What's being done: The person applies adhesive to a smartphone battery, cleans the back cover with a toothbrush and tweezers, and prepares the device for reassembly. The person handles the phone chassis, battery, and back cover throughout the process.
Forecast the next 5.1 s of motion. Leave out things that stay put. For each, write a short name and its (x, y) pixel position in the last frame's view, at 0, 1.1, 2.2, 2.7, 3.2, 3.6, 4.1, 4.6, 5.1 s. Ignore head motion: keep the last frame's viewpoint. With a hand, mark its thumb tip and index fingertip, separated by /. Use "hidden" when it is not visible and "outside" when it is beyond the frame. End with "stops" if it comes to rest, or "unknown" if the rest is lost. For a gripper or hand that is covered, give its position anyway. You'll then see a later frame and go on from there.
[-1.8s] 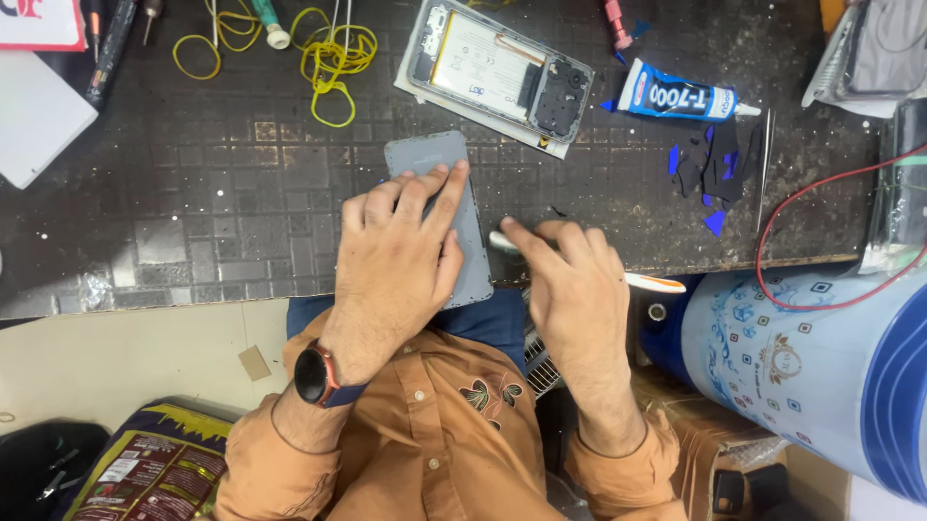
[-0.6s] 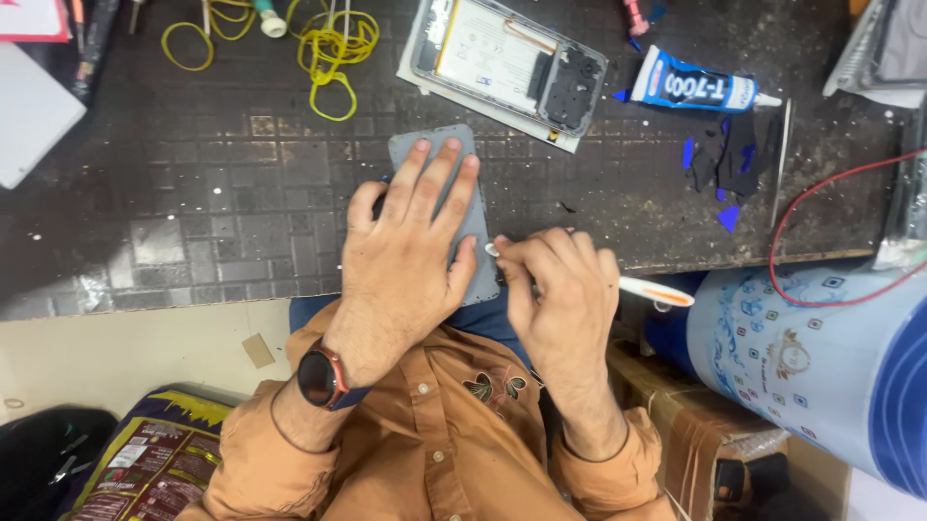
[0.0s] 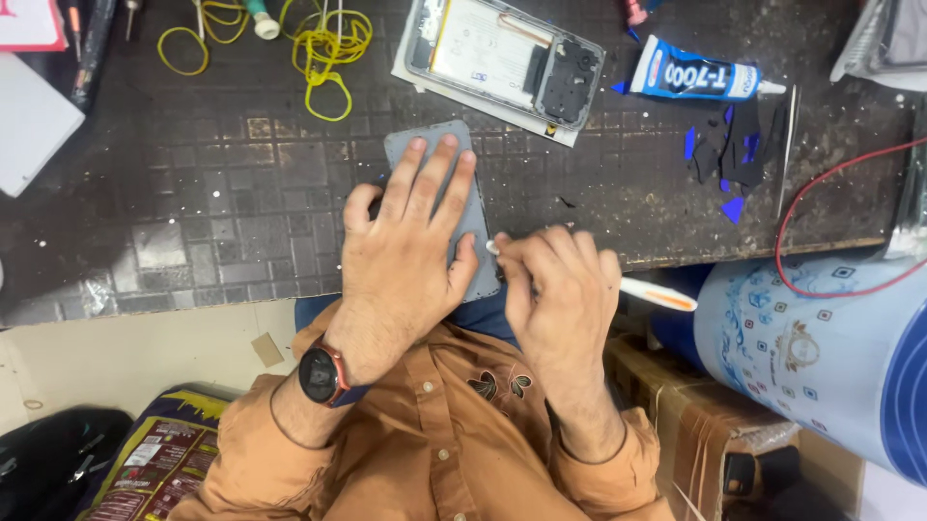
orange and white toothbrush: (594, 275) (670, 184) (663, 153) stops
metal tweezers: (788, 146) (788, 146) (641, 283) (540, 252) (531, 241) (533, 240) (795, 119) (758, 120) (758, 120)
left hand: (469, 237)/(467, 155) (472, 238)/(469, 159) (467, 239)/(465, 159) (464, 233)/(459, 156) (451, 233)/(468, 157) (454, 234)/(467, 160) (449, 234)/(462, 158) stops
right hand: (503, 252)/(502, 246) (627, 162)/(617, 143) (622, 269)/(638, 267) (534, 252)/(530, 237) (498, 244)/(498, 231) (500, 239)/(503, 232) (759, 94)/(763, 83) unknown

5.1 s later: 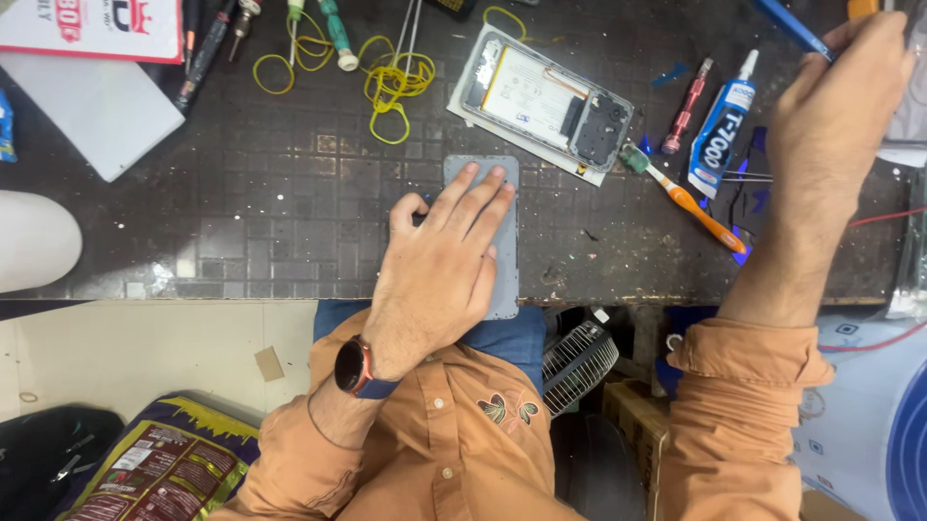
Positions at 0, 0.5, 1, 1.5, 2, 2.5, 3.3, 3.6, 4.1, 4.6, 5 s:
blue utility knife: (805, 33) (641, 202) (584, 264) (583, 270) (596, 258) (601, 222) (597, 223) (598, 231) (598, 234) (594, 236) (595, 241)
left hand: (485, 254)/(503, 189) (516, 277)/(485, 181) (507, 274)/(497, 268) (507, 275)/(496, 273) (506, 275)/(497, 234) (498, 267)/(509, 198) stops
right hand: (819, 89)/(832, 64) (658, 215)/(652, 194) (583, 276)/(582, 247) (540, 281)/(538, 258) (541, 261)/(544, 248) (536, 212)/(540, 203) (534, 218)/(536, 211) stops

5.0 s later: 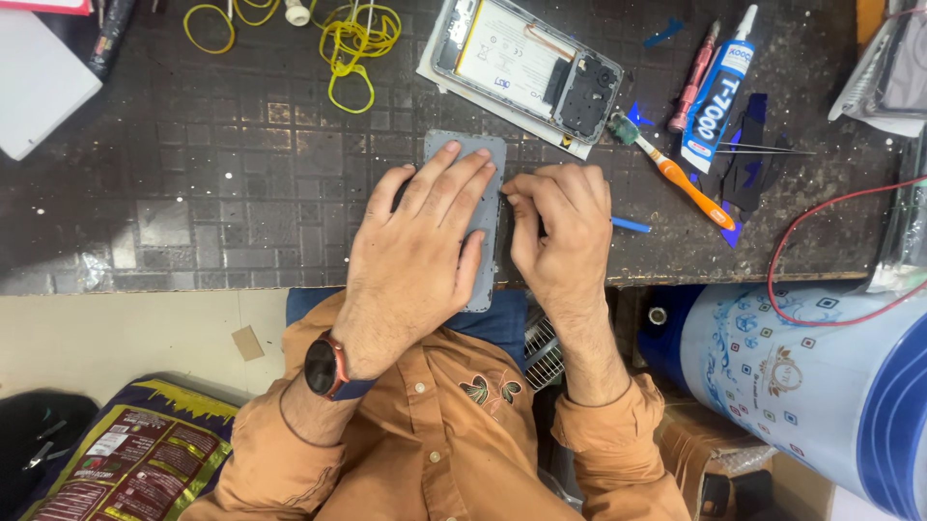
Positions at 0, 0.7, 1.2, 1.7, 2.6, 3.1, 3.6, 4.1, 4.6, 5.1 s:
right hand: (517, 193)/(515, 186) (517, 200)/(514, 193) (518, 200)/(515, 195) (517, 202)/(514, 196) (515, 211)/(512, 204) (512, 220)/(509, 214) stops

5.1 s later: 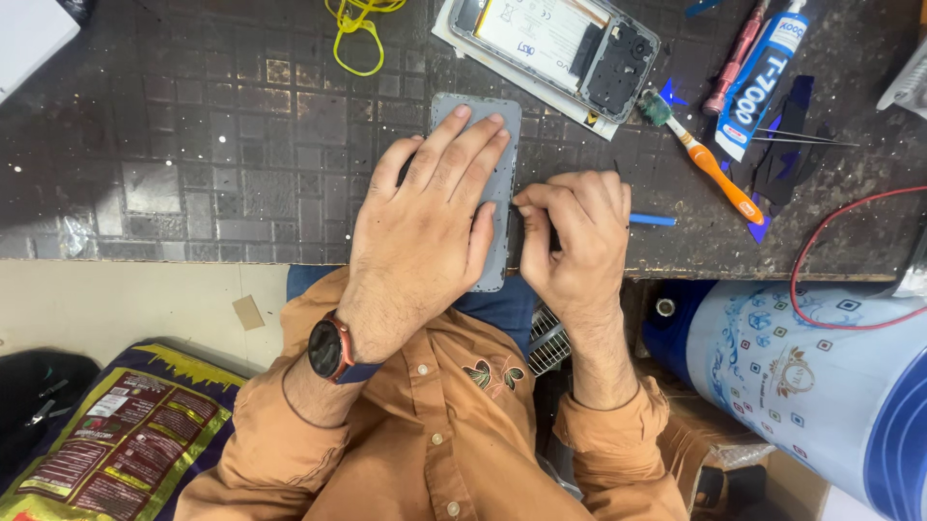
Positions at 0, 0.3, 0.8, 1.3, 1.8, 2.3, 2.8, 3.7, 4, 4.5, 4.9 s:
right hand: (528, 205)/(526, 198) (528, 213)/(523, 207) (528, 208)/(525, 204) (526, 209)/(524, 203) (529, 209)/(525, 202) (528, 209)/(525, 202) (528, 209)/(524, 204) (529, 207)/(525, 200) (546, 200)/(550, 193) (502, 206)/(511, 202) (504, 207)/(520, 201)

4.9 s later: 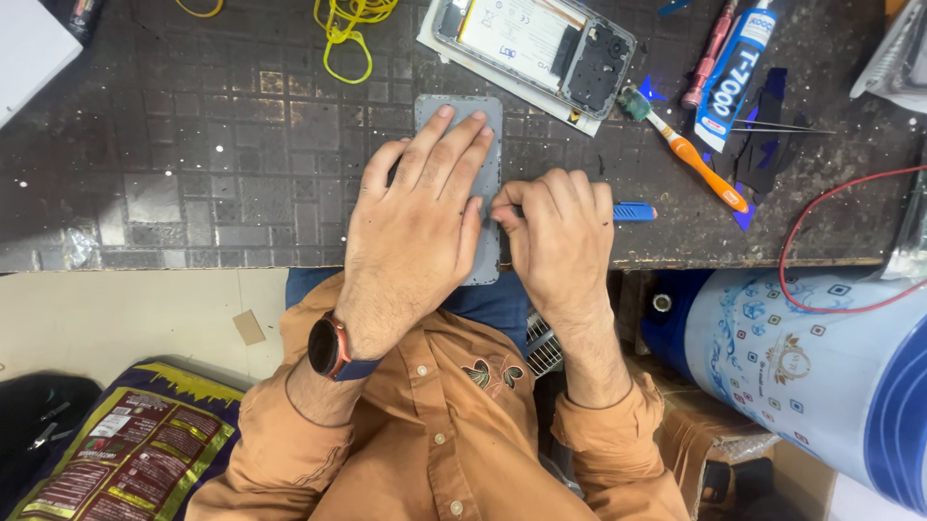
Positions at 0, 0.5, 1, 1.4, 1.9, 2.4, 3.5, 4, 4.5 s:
gray phone back cover: (456, 190) (456, 182) (460, 192) (464, 193) (463, 193) (463, 192) (465, 206) (457, 205) (466, 213)
blue utility knife: (575, 211) (600, 192) (588, 202) (587, 196) (579, 190) (592, 194) (584, 188) (591, 190) (611, 184)
left hand: (476, 201)/(483, 130) (484, 199)/(497, 154) (485, 202)/(490, 183) (487, 206)/(483, 183) (488, 204)/(481, 186) (486, 204)/(480, 188) (486, 209)/(482, 188) (480, 212)/(479, 194) (490, 226)/(489, 191)
right hand: (494, 206)/(509, 199) (548, 188)/(560, 163) (504, 216)/(518, 187) (506, 216)/(513, 201) (508, 214)/(514, 197) (521, 210)/(526, 192) (510, 227)/(514, 210) (513, 211)/(520, 200) (536, 196)/(549, 176)

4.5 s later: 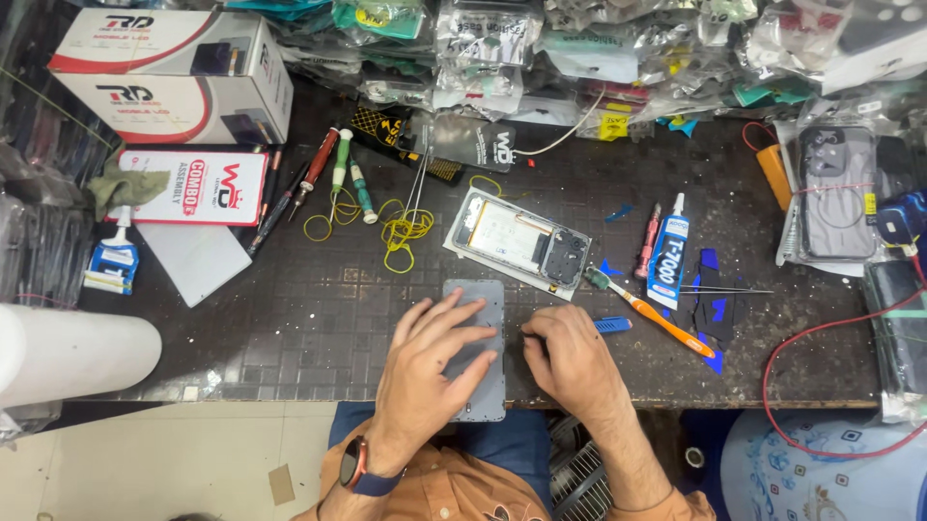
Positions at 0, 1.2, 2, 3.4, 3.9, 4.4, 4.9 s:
blue utility knife: (579, 329) (571, 339) (574, 339) (582, 333) (582, 352) stops
left hand: (491, 359)/(489, 334) (508, 359)/(508, 350) (487, 353)/(485, 350) (476, 332)/(480, 316) (500, 329)/(498, 309) stops
right hand: (529, 340)/(532, 324) (524, 354)/(525, 345) (529, 344)/(529, 337) (529, 346)/(530, 333) (527, 353)/(530, 341) stops

